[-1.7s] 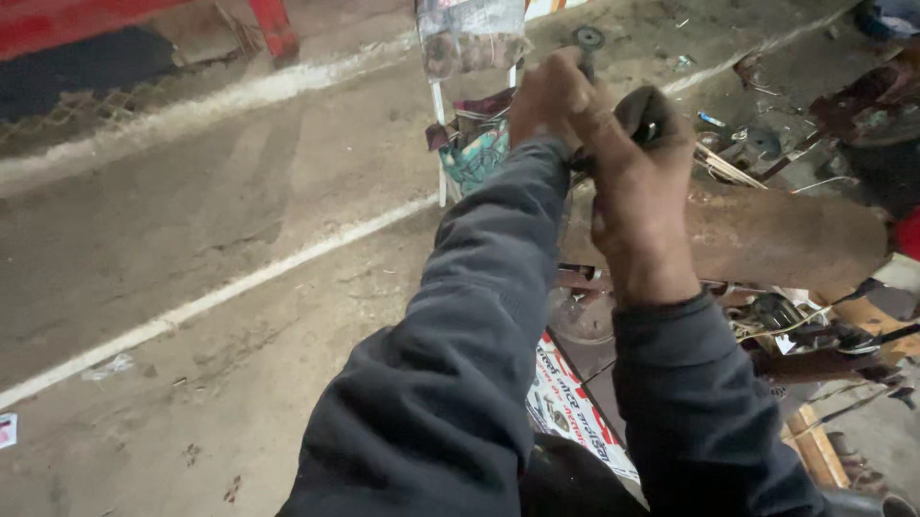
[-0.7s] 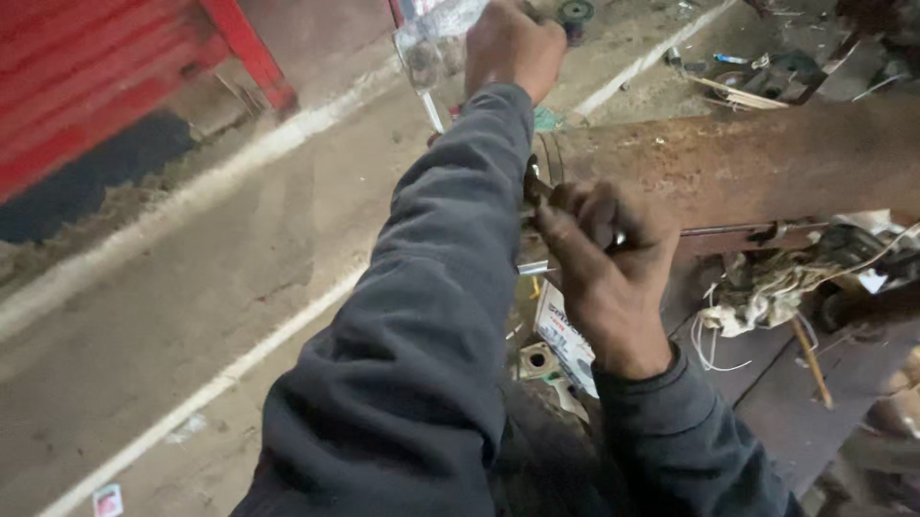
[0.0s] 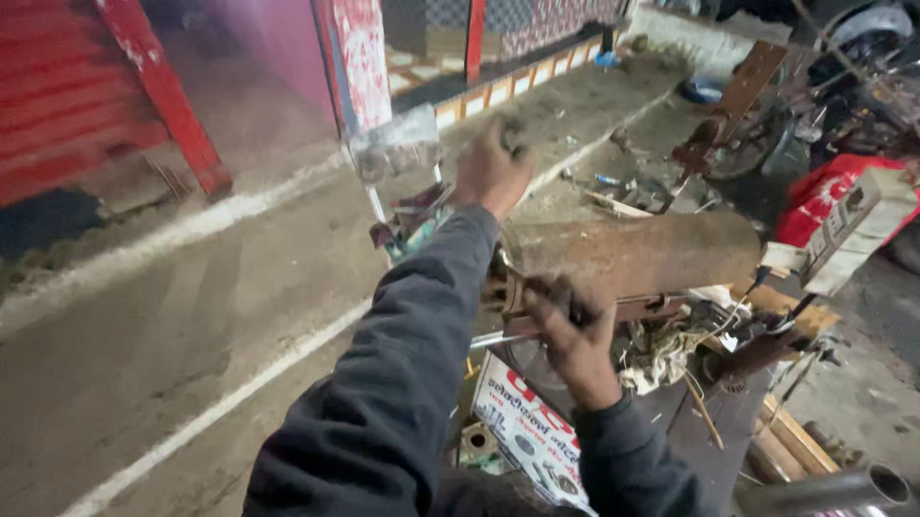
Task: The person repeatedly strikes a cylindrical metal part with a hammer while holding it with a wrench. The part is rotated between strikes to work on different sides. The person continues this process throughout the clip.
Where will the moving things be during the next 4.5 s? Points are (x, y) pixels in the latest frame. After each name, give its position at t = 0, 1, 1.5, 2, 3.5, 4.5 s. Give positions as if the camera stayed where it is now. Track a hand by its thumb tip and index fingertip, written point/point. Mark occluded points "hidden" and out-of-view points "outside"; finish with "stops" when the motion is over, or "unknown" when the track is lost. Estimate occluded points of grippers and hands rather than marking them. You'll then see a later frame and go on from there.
steel wrench: (535, 287) (474, 196) (462, 194) (659, 259) hidden hidden
green-handled screwdriver: hidden (401, 251) (405, 242) (463, 234) (419, 293) (425, 277)
metal-handled hammer: (492, 339) hidden hidden hidden (507, 384) hidden
left hand: (521, 147)/(508, 124) (397, 205)/(389, 189) (422, 208)/(417, 199) (484, 220)/(484, 206) (461, 281)/(451, 248) (448, 288)/(454, 263)
right hand: (530, 298)/(538, 304) (444, 126)/(449, 139) (438, 118)/(437, 123) (716, 219)/(677, 233) (505, 385)/(502, 405) (492, 372)/(501, 376)

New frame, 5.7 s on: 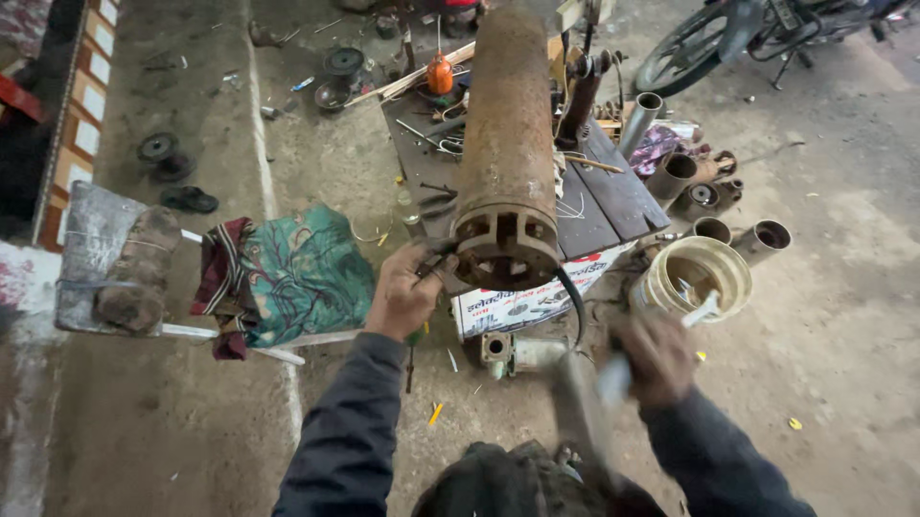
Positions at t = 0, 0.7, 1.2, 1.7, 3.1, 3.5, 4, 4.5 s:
steel wrench: (687, 319) (689, 336) (680, 326) (675, 327) (737, 358) (685, 236) (579, 185) (608, 196)
green-handled screwdriver: (428, 267) (440, 263) (444, 258) (444, 256) hidden (378, 302) (378, 272) (448, 234)
metal-handled hammer: (604, 388) (564, 362) (542, 397) (528, 413) (645, 303) (607, 247) (564, 209) (602, 181)
left hand: (450, 266)/(450, 250) (460, 268)/(468, 248) (453, 262)/(471, 245) (446, 266)/(468, 246) (434, 266)/(426, 247) (403, 303)/(398, 284) (406, 264)/(393, 238) (405, 202)/(389, 193)
right hand: (608, 348)/(612, 332) (585, 363)/(590, 336) (572, 367)/(576, 354) (575, 365)/(572, 356) (655, 329)/(660, 323) (621, 252)/(620, 252) (561, 190)/(564, 196) (624, 156)/(615, 166)

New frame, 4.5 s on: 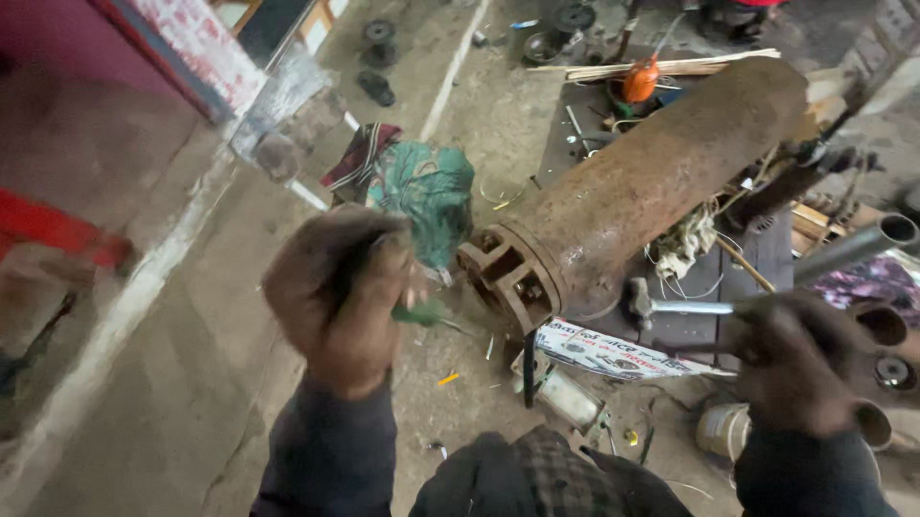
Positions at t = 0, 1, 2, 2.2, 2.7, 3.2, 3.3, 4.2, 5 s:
steel wrench: (719, 349) (582, 270) (591, 343) (598, 327) (562, 239) (554, 320) (560, 317) (550, 220) (564, 268)
green-handled screwdriver: (420, 312) hidden hidden (483, 216) (491, 220) (495, 220) (497, 223) (498, 232) (507, 232)
left hand: (391, 252)/(387, 230) (541, 176)/(535, 150) (494, 103)/(478, 104) (464, 89)/(447, 91) (467, 99)/(455, 92) (469, 106)/(457, 100) (466, 110)/(455, 106) (470, 123)/(457, 119) (482, 118)/(469, 108)
right hand: (777, 317)/(757, 320) (614, 196)/(593, 188) (668, 446)/(640, 415) (702, 405)/(661, 369) (630, 103)/(614, 148) (590, 428)/(585, 396) (633, 397)/(605, 376) (593, 82)/(572, 96) (644, 183)/(589, 215)

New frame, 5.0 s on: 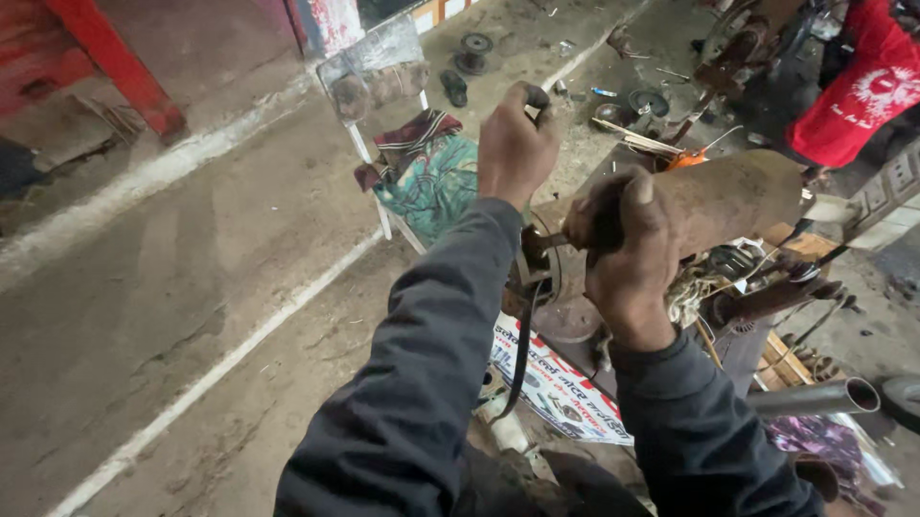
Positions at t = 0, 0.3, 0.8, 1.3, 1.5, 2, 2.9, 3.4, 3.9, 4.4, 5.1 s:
steel wrench: (563, 238) (559, 253) (575, 288) (575, 216) (558, 197) (563, 219) (610, 234) (564, 253) (555, 208) (610, 237) (562, 255)
green-handled screwdriver: (525, 215) (524, 213) (522, 208) (520, 203) (520, 205) hidden hidden hidden (513, 189) (521, 173) (520, 171)
left hand: (546, 109)/(539, 98) (540, 111)/(531, 106) (545, 95)/(526, 81) (558, 96)/(542, 85) (551, 100)/(539, 90) (548, 105)/(531, 110) (561, 92)/(542, 88) (567, 96)/(549, 91) (526, 101)/(519, 96) (527, 106)/(509, 108) (544, 94)/(527, 74)
right hand: (654, 186)/(601, 205) (666, 231)/(602, 269) (625, 378)/(609, 362) (667, 132)/(645, 173) (626, 75)/(601, 122) (619, 125)/(608, 156) (815, 214)/(737, 251) (648, 299)/(619, 306) (651, 154)/(621, 197) (548, 215)/(594, 252) (540, 287)/(592, 319)

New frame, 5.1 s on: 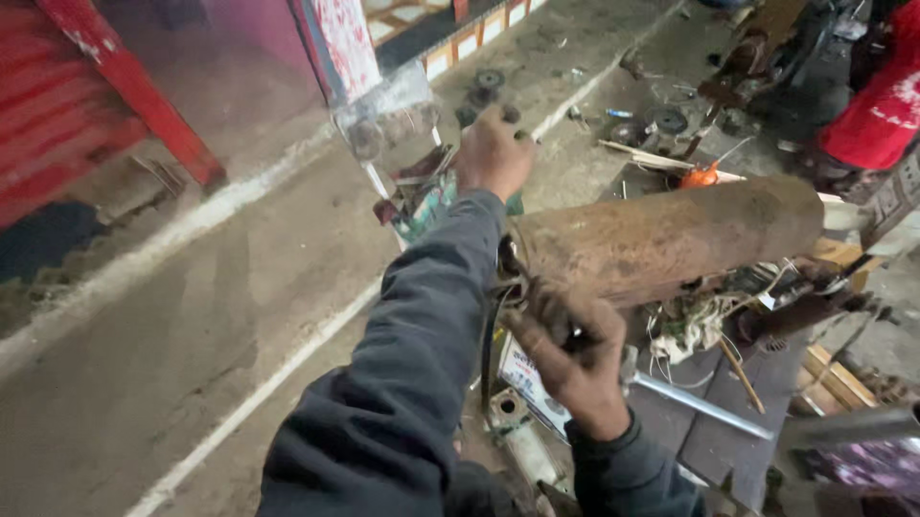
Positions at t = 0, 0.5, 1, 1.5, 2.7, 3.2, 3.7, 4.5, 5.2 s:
steel wrench: (529, 284) (545, 249) (542, 232) (553, 247) (547, 247) (541, 252) (533, 254) (536, 257) (555, 256)
left hand: (528, 133)/(512, 116) (532, 140)/(521, 123) (535, 143)/(521, 128) (538, 139)/(526, 127) (526, 135)/(514, 129) (531, 135)/(521, 130) (534, 125)/(518, 123) (510, 135)/(486, 129) (499, 134)/(476, 133)
right hand: (510, 315)/(560, 343) (619, 194)/(626, 216) (600, 140)/(604, 177) (682, 152)/(611, 198) (617, 173)/(598, 187) (608, 175)/(592, 183) (579, 163)/(557, 185) (529, 202)/(549, 226) (527, 217)/(549, 256)

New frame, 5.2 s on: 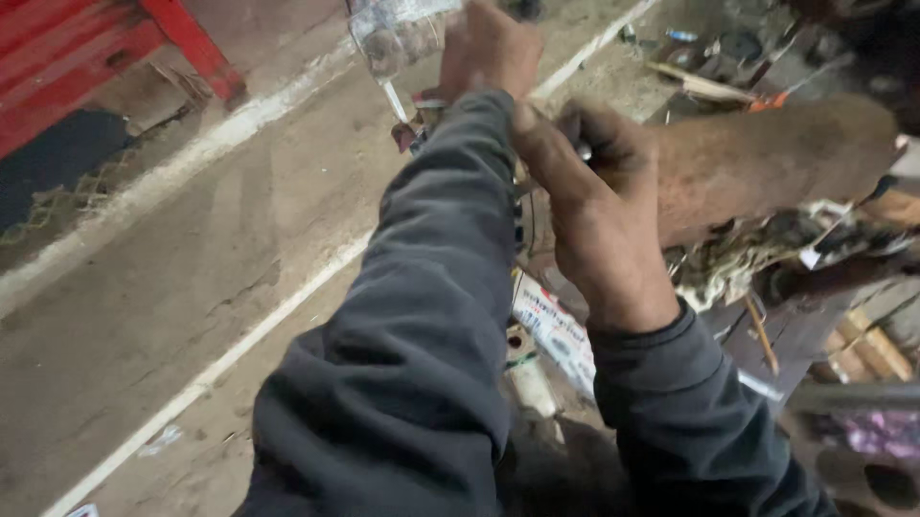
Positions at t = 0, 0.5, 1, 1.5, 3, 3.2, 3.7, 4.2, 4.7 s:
steel wrench: (553, 169) (547, 197) (542, 219) (559, 222) (521, 111) (509, 115) (518, 108) (520, 41) (614, 196)
green-handled screwdriver: hidden hidden hidden hidden hidden (361, 275) (419, 310) (377, 233) (501, 131)
black power cable: (495, 302) (495, 302) (495, 302) (495, 302) (465, 213) (401, 261) (452, 272) (439, 225) hidden
left hand: (520, 31)/(494, 31) (510, 41)/(491, 41) (502, 33)/(504, 41) (530, 42)/(515, 24) (449, 247)/(440, 222) (429, 233)/(446, 218) (461, 257)/(472, 258) (403, 224)/(400, 218) (559, 104)/(542, 117)
right hand: (524, 119)/(547, 170) (525, 188)/(562, 211) (520, 239)/(555, 256) (539, 232)/(551, 226) outside outside outside/(485, 24) outside (837, 122)/(706, 144)

